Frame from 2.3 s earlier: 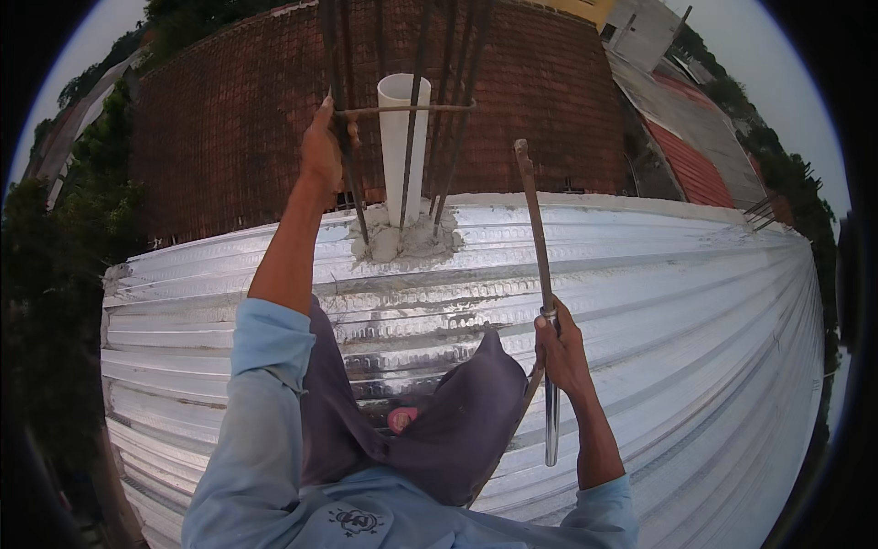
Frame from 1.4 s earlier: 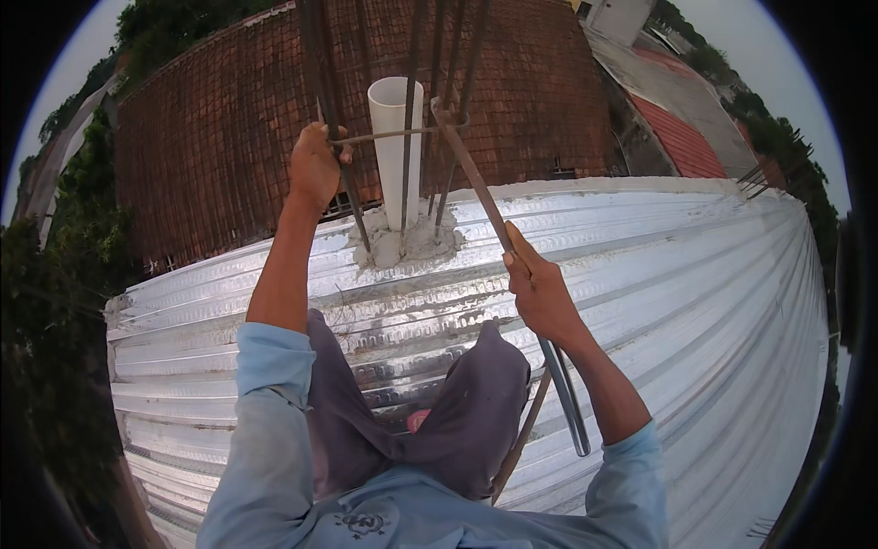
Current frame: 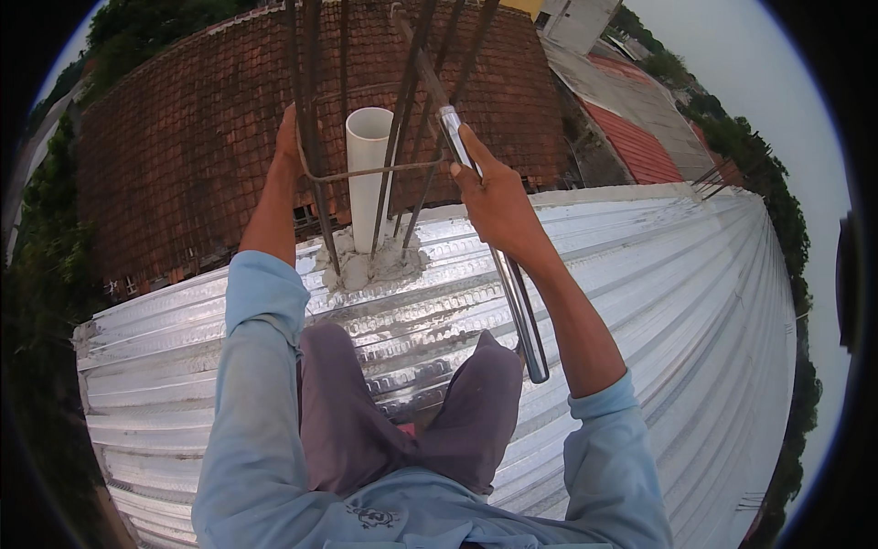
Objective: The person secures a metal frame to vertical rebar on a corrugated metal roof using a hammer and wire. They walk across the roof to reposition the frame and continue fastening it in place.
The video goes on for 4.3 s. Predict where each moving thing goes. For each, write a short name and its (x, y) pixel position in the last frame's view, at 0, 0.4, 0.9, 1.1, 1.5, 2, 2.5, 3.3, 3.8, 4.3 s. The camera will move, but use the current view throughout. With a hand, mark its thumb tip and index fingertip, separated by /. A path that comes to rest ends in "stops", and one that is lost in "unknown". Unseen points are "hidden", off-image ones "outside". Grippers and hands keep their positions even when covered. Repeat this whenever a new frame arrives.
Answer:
rusty steel bar tool with chrome handle: (469, 165) (464, 178) (458, 215) (464, 225) (453, 292) (392, 176) (379, 203) (419, 255) (461, 288) (433, 216)
bent rebar stirrup frame: (370, 170) (376, 171) (377, 178) (373, 180) (382, 183) (379, 184) (379, 191) (377, 202) (366, 201) (371, 208)
left hand: (297, 101)/(313, 111) (301, 106)/(317, 116) (305, 109)/(322, 116) (300, 109)/(317, 115) (302, 116)/(319, 122) (302, 119)/(310, 123) (305, 122)/(306, 129) (308, 132)/(320, 146) (302, 132)/(316, 143) (312, 134)/(327, 144)
right hand: (456, 182)/(467, 147) (451, 190)/(462, 158) (445, 208)/(454, 178) (460, 241)/(470, 206) (471, 366)/(483, 326) (381, 215)/(399, 171) (372, 230)/(383, 196) (429, 306)/(438, 269) (463, 349)/(474, 314) (426, 224)/(437, 196)

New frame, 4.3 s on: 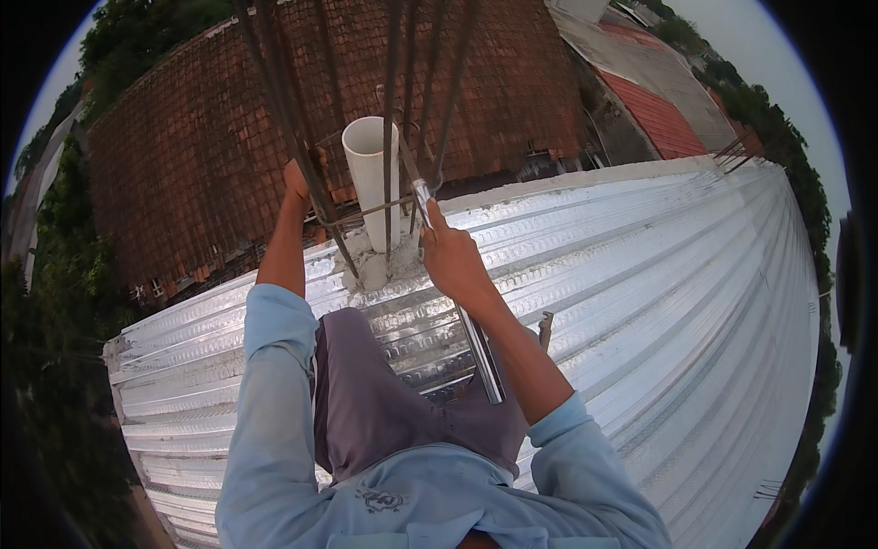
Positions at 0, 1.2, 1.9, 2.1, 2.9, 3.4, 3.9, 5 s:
rusty steel bar tool with chrome handle: (434, 225) (426, 239) (452, 319) (413, 301) (364, 250) (442, 307) (447, 270) (431, 258)
bent rebar stirrup frame: (376, 209) (370, 218) (373, 213) (376, 213) (367, 230) (373, 229) (373, 229) (374, 236)
left hand: (305, 143)/(322, 151) (307, 153)/(319, 162) (299, 203)/(314, 203) (293, 218)/(311, 209) (273, 236)/(293, 226) (264, 210)/(276, 199) (245, 82)/(280, 91) (282, 93)/(295, 111)
right hand: (427, 234)/(437, 202) (418, 236)/(426, 213) (476, 382)/(482, 348) (420, 339)/(424, 304) (356, 259)/(362, 229) (460, 356)/(464, 319) (446, 320)/(457, 283) (423, 260)/(431, 237)

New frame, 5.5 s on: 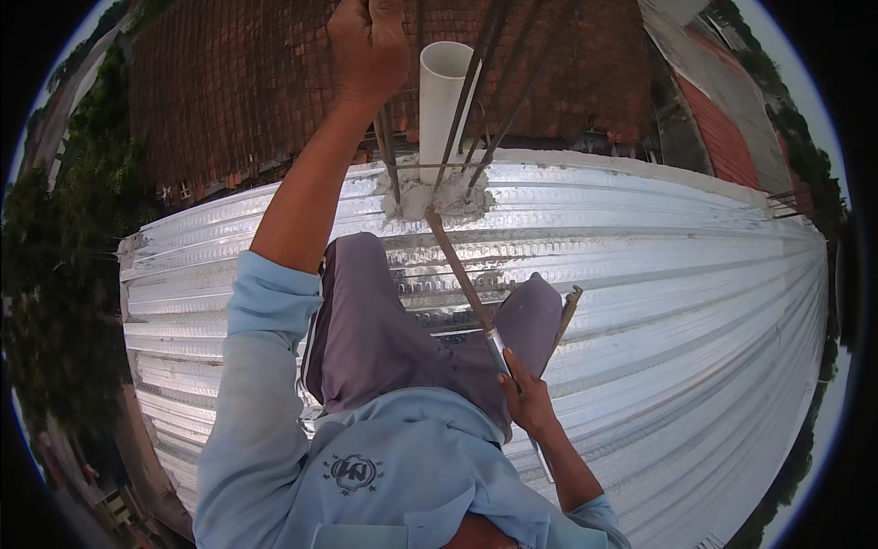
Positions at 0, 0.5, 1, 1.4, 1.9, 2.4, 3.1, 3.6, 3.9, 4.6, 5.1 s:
rusty steel bar tool with chrome handle: (492, 335) (432, 199) (410, 194) (409, 198) (481, 266) (491, 265) (483, 178) (473, 202) (477, 200) (518, 315) (439, 241)
bent rebar stirrup frame: (436, 165) (436, 165) (420, 169) (425, 167) (436, 172) (436, 172) (436, 172) (431, 174) (423, 177) (430, 176) (430, 176)
left hand: outside/(397, 5) outside outside outside outside outside outside outside outside outside outside
right hand: (502, 373)/(509, 344) (427, 224)/(443, 194) (405, 197)/(418, 172) (406, 199)/(420, 176) (482, 311)/(496, 275) (483, 294)/(501, 265) (472, 198)/(489, 174) (464, 205)/(480, 183) (467, 208)/(483, 187) (513, 345)/(527, 319) (438, 270)/(456, 239)

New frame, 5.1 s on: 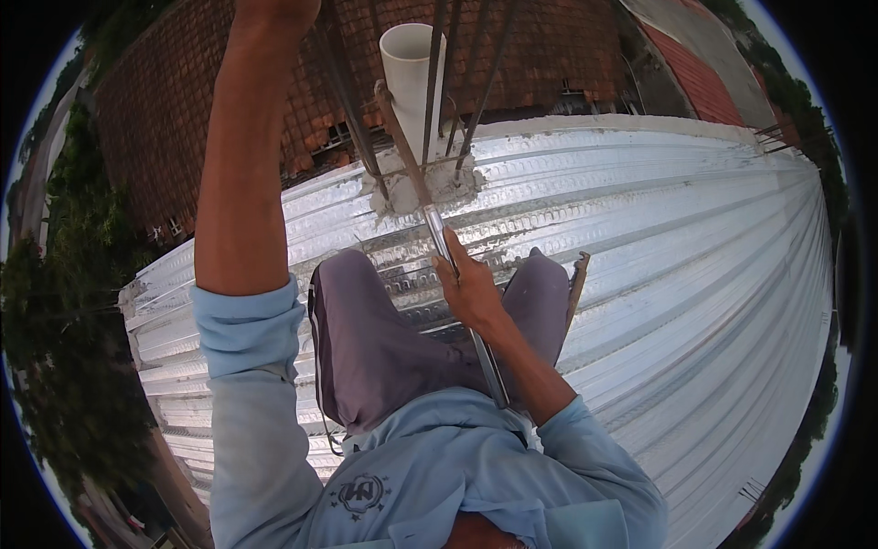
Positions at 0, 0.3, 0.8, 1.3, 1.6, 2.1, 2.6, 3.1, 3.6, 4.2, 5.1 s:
rusty steel bar tool with chrome handle: (439, 233) (416, 204) (419, 201) (424, 210) (498, 299) (496, 239) (474, 198) (464, 192) (463, 190) (464, 190) (476, 197)
bent rebar stirrup frame: (423, 165) (431, 167) (422, 174) (442, 166) (444, 168) (444, 168) (439, 167) (437, 170) (431, 171) (434, 169) (436, 177)
right hand: (443, 264)/(456, 229) (405, 205)/(417, 177) (410, 205)/(418, 181) (408, 211)/(418, 184) (503, 323)/(507, 287) (489, 265)/(502, 235) (464, 196)/(476, 173) (456, 188)/(467, 168) (457, 184)/(466, 162) (454, 186)/(463, 164) (467, 190)/(476, 171)

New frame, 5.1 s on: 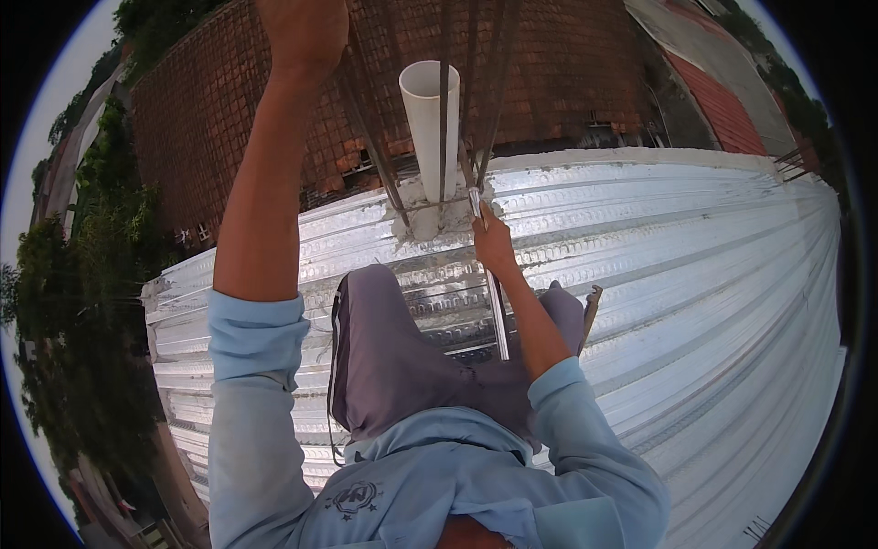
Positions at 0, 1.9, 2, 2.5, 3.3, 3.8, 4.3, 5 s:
rusty steel bar tool with chrome handle: (480, 222) (421, 241) (421, 240) (435, 250) (501, 296) (479, 216) (467, 236) (473, 231)
right hand: (471, 216)/(480, 197) (412, 243)/(421, 217) (412, 240)/(421, 215) (425, 248)/(436, 224) (496, 311)/(509, 288) (469, 220)/(482, 195) (459, 234)/(468, 213) (465, 232)/(473, 213)

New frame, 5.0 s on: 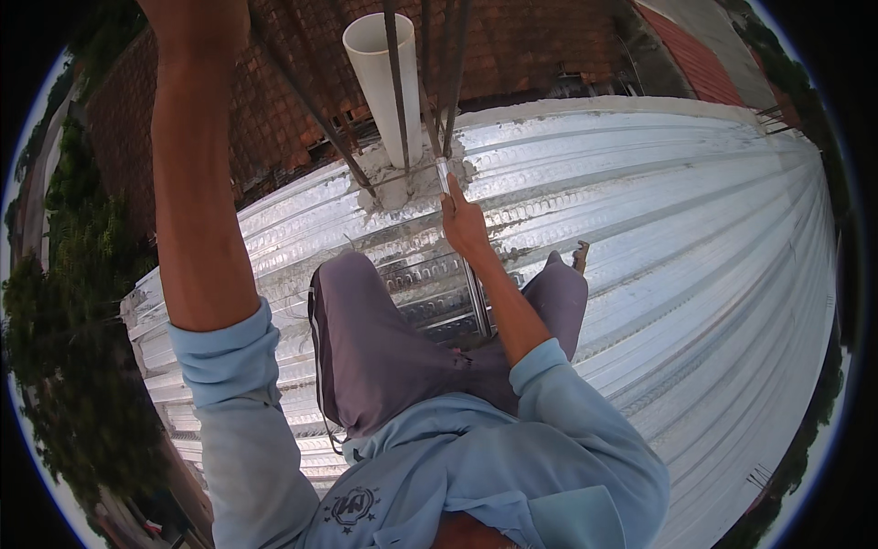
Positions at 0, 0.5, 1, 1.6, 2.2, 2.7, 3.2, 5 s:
rusty steel bar tool with chrome handle: (451, 199) (448, 201) (474, 215) (456, 287) (393, 200) (394, 225) (398, 223) (445, 199)
right hand: (443, 201)/(451, 179) (439, 205)/(447, 184) (471, 228)/(480, 209) (466, 323)/(475, 292) (389, 220)/(398, 192) (387, 229)/(395, 204) (390, 222)/(399, 197) (437, 201)/(452, 183)

